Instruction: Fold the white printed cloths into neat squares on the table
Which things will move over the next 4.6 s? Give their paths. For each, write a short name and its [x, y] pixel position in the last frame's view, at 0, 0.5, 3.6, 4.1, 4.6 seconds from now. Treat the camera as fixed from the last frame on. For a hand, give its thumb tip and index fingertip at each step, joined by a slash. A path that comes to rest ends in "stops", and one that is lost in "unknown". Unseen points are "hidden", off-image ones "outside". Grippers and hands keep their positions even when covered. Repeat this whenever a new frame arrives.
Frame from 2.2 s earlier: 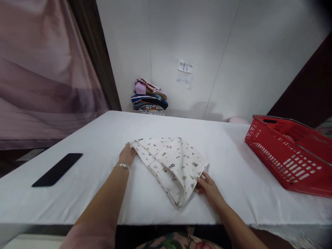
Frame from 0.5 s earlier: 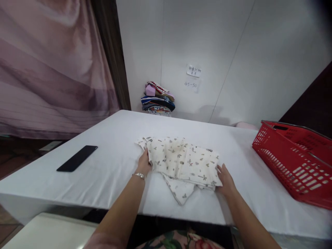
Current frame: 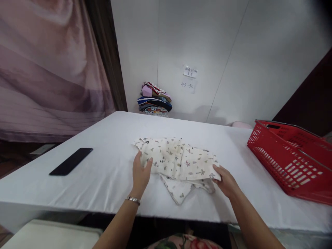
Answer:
white printed cloth: [177, 163] [172, 159] [177, 171] [172, 164] [196, 130]
left hand: [152, 159]/[144, 152] [181, 180]/[185, 179] [110, 170]/[109, 171] [135, 167]/[133, 165] [151, 96]/[151, 96]
right hand: [212, 166]/[210, 167] [187, 177]/[186, 177] [239, 182]/[237, 176] [208, 172]/[205, 162] [232, 132]/[234, 130]

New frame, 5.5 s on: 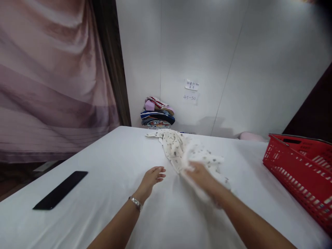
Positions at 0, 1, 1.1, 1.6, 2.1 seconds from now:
white printed cloth: [188, 158] [164, 184] [164, 185] [170, 190] [173, 190]
left hand: [162, 168]/[163, 169] [147, 188]/[151, 186] [153, 182]/[156, 180] [178, 175]/[177, 173] [175, 175]/[175, 174]
right hand: [189, 174]/[187, 167] [171, 211]/[170, 217] [164, 228]/[165, 235] outside outside

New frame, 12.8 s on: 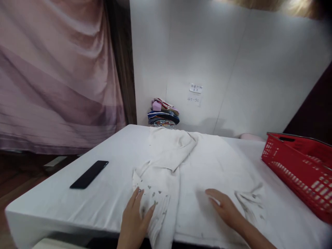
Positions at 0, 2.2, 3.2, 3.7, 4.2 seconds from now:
white printed cloth: [192, 176] hidden hidden [190, 170] [190, 147]

